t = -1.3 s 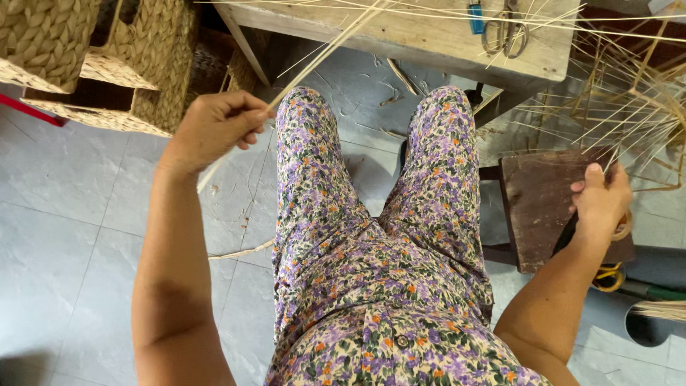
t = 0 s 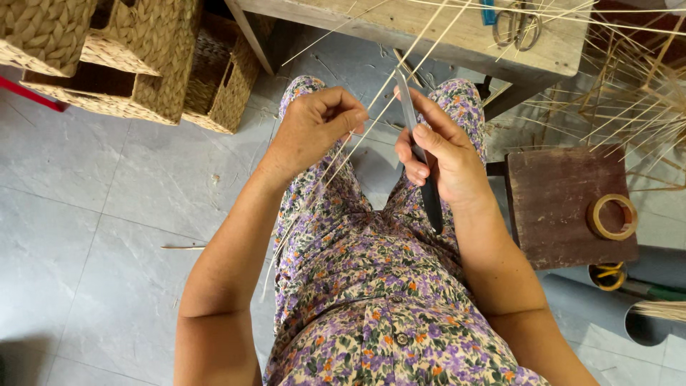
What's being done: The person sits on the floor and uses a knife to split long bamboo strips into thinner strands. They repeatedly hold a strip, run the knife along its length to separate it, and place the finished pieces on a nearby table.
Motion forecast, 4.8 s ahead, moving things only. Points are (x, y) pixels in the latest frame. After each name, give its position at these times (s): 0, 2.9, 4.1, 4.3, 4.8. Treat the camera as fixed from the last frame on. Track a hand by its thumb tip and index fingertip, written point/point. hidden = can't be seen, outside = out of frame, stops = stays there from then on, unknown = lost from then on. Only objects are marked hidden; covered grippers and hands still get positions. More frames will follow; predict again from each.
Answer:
knife with black handle: (420, 153) (483, 97) (419, 154) (435, 146) (470, 132)
long thin split bamboo strip: (375, 116) (298, 99) (389, 124) (393, 124) (397, 134)
left hand: (363, 114)/(362, 119) outside/(2, 206) (367, 153)/(374, 143) (367, 157)/(376, 146) (351, 172)/(360, 164)
right hand: (420, 127)/(401, 93) (465, 96)/(488, 55) (392, 153)/(421, 107) (408, 143)/(442, 99) (440, 123)/(490, 84)

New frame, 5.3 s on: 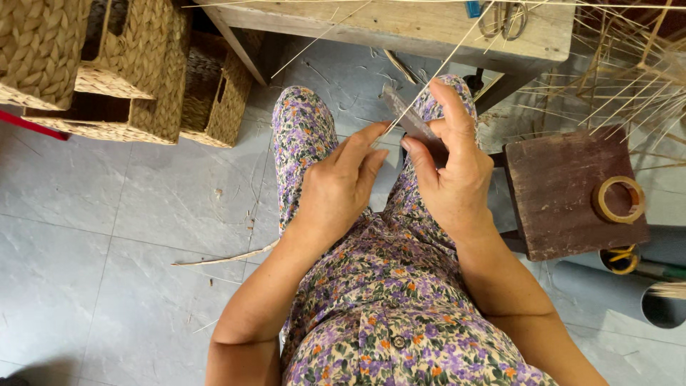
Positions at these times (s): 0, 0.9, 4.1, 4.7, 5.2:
knife with black handle: (431, 140) (497, 111) hidden outside outside
long thin split bamboo strip: (402, 115) (393, 143) outside hidden hidden
bunch of thin bamboo strands: outside outside outside outside (381, 2)
left hand: (382, 154)/(380, 127) (356, 172)/(365, 162) outside outside (348, 8)/outside
right hand: (406, 137)/(441, 93) (475, 104)/(539, 65) unknown

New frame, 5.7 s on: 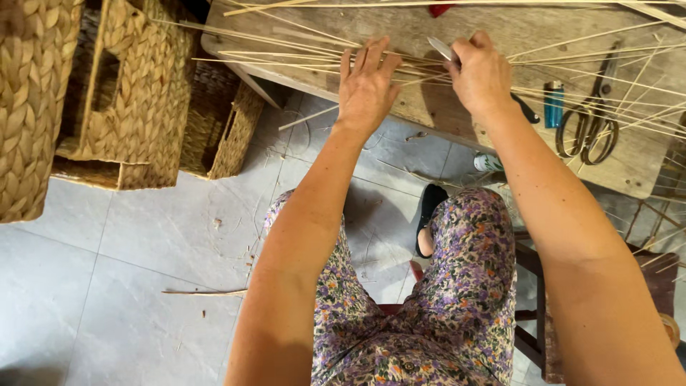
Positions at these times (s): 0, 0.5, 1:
bunch of thin bamboo strands: (423, 66) (419, 61) (407, 58)
left hand: (397, 87)/(396, 62) (388, 63)/(385, 61) (364, 48)/(374, 43)
right hand: (447, 64)/(456, 57) (444, 56)/(453, 52) (436, 61)/(443, 52)

